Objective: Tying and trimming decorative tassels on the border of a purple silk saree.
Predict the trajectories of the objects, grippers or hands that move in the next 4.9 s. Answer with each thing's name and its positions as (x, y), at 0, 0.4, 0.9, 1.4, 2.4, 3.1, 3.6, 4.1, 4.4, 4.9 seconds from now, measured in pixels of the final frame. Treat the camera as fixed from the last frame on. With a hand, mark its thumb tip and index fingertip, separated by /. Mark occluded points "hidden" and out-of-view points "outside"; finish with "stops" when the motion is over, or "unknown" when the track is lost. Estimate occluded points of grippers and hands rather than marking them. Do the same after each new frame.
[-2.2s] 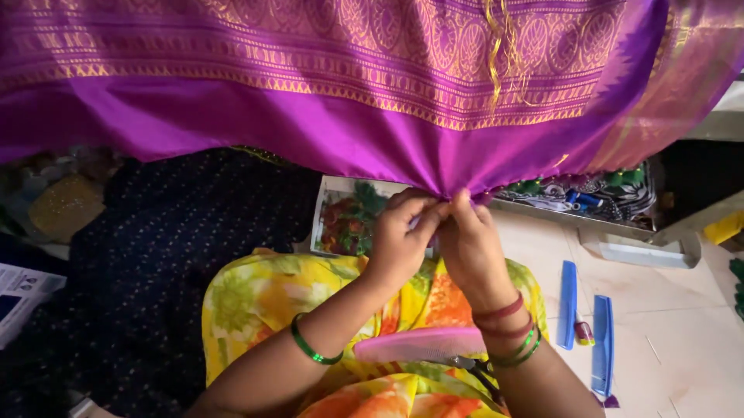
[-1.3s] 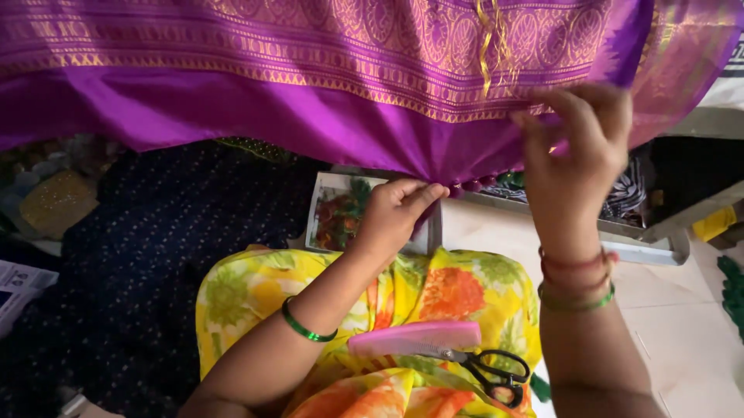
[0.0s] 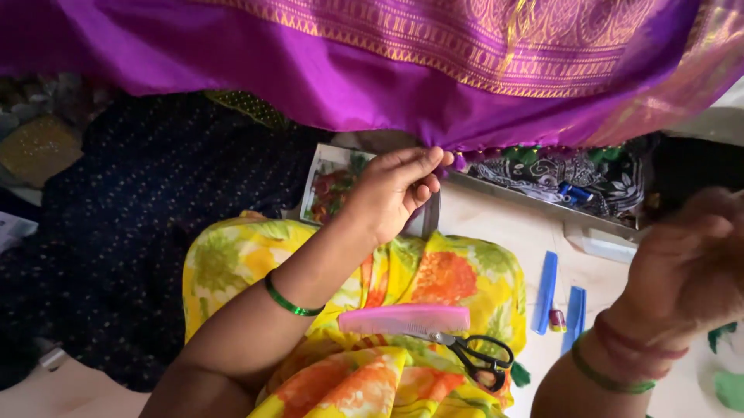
purple thread bundle with needle: hidden hidden hidden (419, 219) hidden hidden hidden hidden hidden (435, 198)
short gold thread: hidden hidden (434, 210) (442, 205) (461, 193) hidden hidden hidden hidden (450, 177)
purple silk saree with gold border: (389, 58) (381, 61) (381, 68) (392, 69) (391, 53) (410, 46) (418, 58) (426, 54) (417, 53) (429, 63)
left hand: (432, 154)/(440, 158) (439, 171)/(451, 175) (441, 163)/(453, 171) (461, 194)/(459, 194) (446, 180)/(445, 180) (440, 178)/(434, 173) (446, 186)/(447, 181) (448, 181)/(446, 171) (450, 176)/(449, 172) (444, 155)/(438, 164)
right hand: (727, 247)/(716, 238) (438, 221)/(427, 179) (459, 233)/(461, 199) (499, 188)/(498, 184) (466, 166)/(467, 153) (441, 157)/(436, 151) (486, 201)/(482, 188) (459, 154)/(453, 151) (469, 173)/(468, 170) (467, 170)/(465, 176)

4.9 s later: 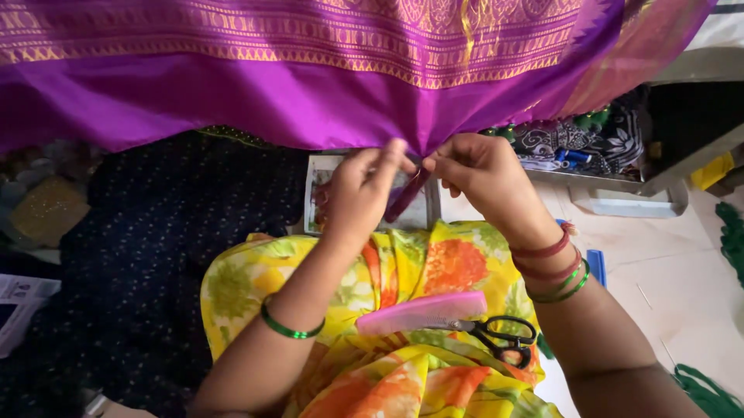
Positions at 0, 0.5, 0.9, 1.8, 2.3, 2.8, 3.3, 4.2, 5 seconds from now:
left hand: (405, 152)/(403, 162) (415, 168)/(407, 165) (427, 181)/(425, 172) (416, 177)/(414, 176) (428, 196)/(422, 189) (429, 204)/(426, 191) (394, 180)/(402, 162) (398, 159)/(399, 161) (407, 168)/(402, 163)
right hand: (432, 163)/(432, 168) (426, 169)/(431, 169) (455, 184)/(446, 179) (434, 178)/(432, 165) (462, 139)/(461, 131) (433, 185)/(430, 185) (440, 178)/(435, 168) (442, 185)/(432, 175) (425, 172)/(410, 153)

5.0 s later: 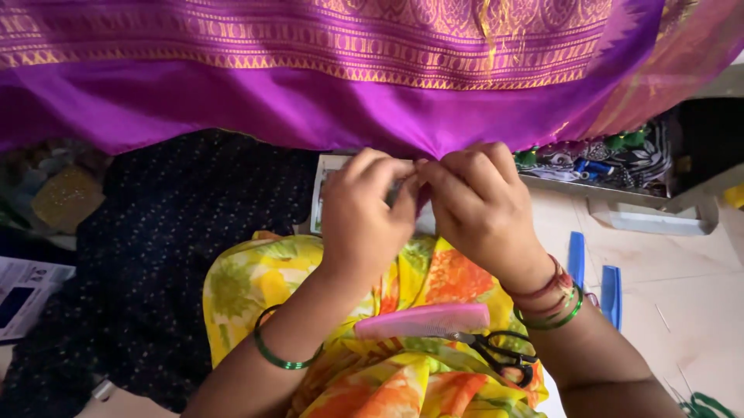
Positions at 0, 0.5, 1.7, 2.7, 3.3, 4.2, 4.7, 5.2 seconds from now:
black-handled scissors: (474, 340) (474, 340) (460, 346) (523, 262) (559, 244) (524, 186) (526, 255) (463, 328)
purple thread bundle with needle: (422, 212) (424, 218) (424, 218) (416, 222) (414, 198) (424, 198) (387, 238) (336, 287)
short gold thread: hidden (455, 190) (427, 172) (425, 167) hidden hidden hidden hidden
purple silk saree with gold border: (384, 70) (386, 65) (397, 70) (382, 68) (386, 65) (389, 70) (376, 92) (376, 92)
left hand: (422, 176)/(417, 171) (445, 194)/(442, 185) (417, 187)/(413, 182) (411, 175)/(409, 178) (432, 145)/(431, 142) (429, 171)/(438, 174) (380, 236)/(387, 247) (315, 322)/(329, 333)
right hand: (441, 181)/(426, 162) (456, 198)/(456, 181) (489, 364)/(473, 344) (542, 312)/(551, 305) (566, 297)/(587, 288) (537, 247)/(570, 210) (541, 301)/(550, 274) (428, 254)/(427, 249)

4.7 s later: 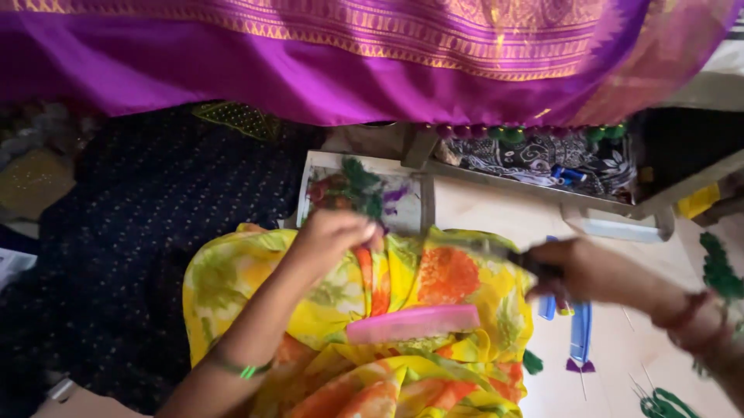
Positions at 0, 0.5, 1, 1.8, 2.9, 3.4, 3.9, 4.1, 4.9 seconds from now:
black-handled scissors: (509, 255) (448, 323) stops
purple thread bundle with needle: (379, 230) (326, 280) (368, 223) (546, 264) (517, 256) (517, 256) (474, 237) (332, 183) (251, 284)
green thread bundle with needle: (532, 362) (532, 362) (532, 362) (532, 362) (532, 362) (534, 344) (612, 303) (584, 233) hidden
purple silk saree with gold border: (389, 49) (389, 49) (389, 49) (430, 79) (372, 101) stops
left hand: (370, 231)/(376, 242) (301, 316)/(315, 327) (314, 224)/(324, 220) (468, 143)/(472, 148) (423, 171)/(426, 162) (438, 225)/(435, 221) (412, 228)/(409, 229) (274, 200)/(270, 198) (429, 253)/(431, 236)
right hand: (523, 299)/(532, 273) (416, 253)/(414, 248) (416, 206)/(405, 196) (492, 265)/(480, 254) (538, 326)/(542, 324) (531, 301)/(545, 294) (631, 273)/(634, 282) (619, 243)/(615, 241) (440, 250)/(438, 238)

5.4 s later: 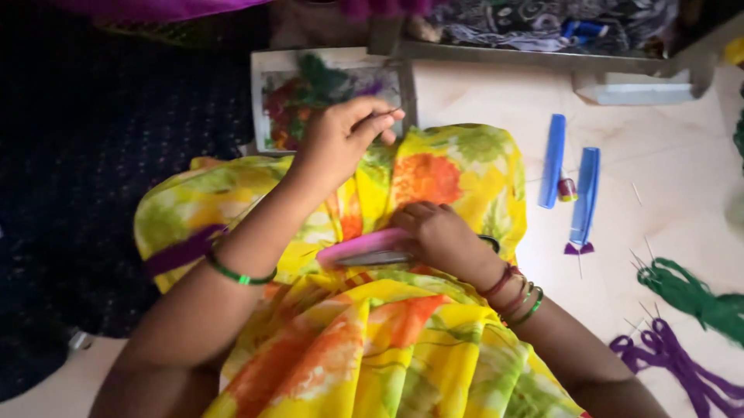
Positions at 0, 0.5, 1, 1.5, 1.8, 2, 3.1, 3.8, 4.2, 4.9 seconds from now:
pink comb: (370, 245) (585, 155) (467, 157) (477, 146) (517, 127) (524, 126) (446, 178) (549, 151) (403, 239) (403, 239)
green thread bundle with needle: hidden (545, 147) (496, 154) (477, 165) (483, 165) (482, 165) (479, 170) (394, 132) (402, 154) (444, 121)
left hand: (390, 118)/(397, 112) (529, 152)/(533, 142) (464, 191)/(466, 188) (460, 190)/(460, 191) (453, 193)/(455, 191) (452, 192)/(453, 191) (445, 195)/(449, 194) (393, 117)/(400, 116) (398, 169)/(395, 164) (384, 156)/(373, 135)
right hand: (403, 244)/(395, 224) (574, 191)/(580, 189) (529, 186)/(528, 176) (517, 180)/(527, 170) (550, 175)/(556, 167) (523, 184)/(528, 168) (502, 205)/(507, 196) (554, 187)/(547, 177) (429, 170)/(418, 145) (525, 39)/(524, 35)

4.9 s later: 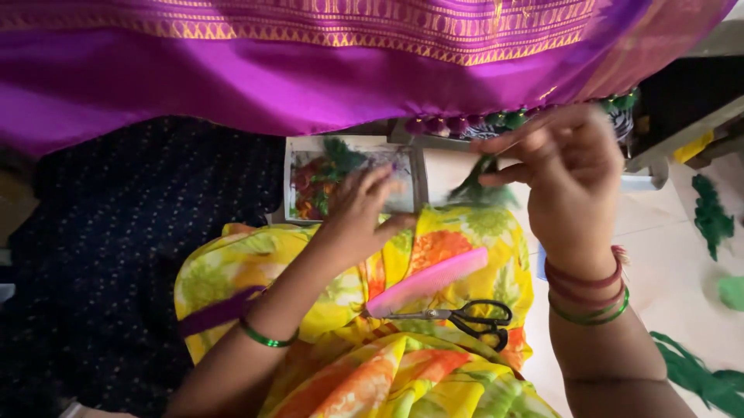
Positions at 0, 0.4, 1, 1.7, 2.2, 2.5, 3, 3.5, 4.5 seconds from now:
green thread bundle with needle: (481, 186) (460, 193) (396, 198) (389, 210) (392, 222) (398, 217) (402, 193) (445, 121) (390, 174)
purple silk saree with gold border: (372, 52) (372, 52) (360, 50) (347, 53) (322, 45) (303, 28) (322, 35) (342, 48) (346, 57)
left hand: (409, 212)/(400, 194) (442, 215)/(436, 212) (398, 158)/(406, 158) (400, 177)/(406, 176) (408, 173)/(412, 187) (420, 166)/(427, 180) (398, 146)/(419, 147) (405, 154)/(422, 164) (383, 165)/(387, 152)
right hand: (536, 133)/(536, 131) (522, 154)/(521, 150) (425, 164)/(422, 162) (421, 175)/(416, 179) (452, 188)/(465, 183) (438, 170)/(448, 165) (459, 122)/(465, 122) (547, 53)/(572, 59) (409, 152)/(402, 149)

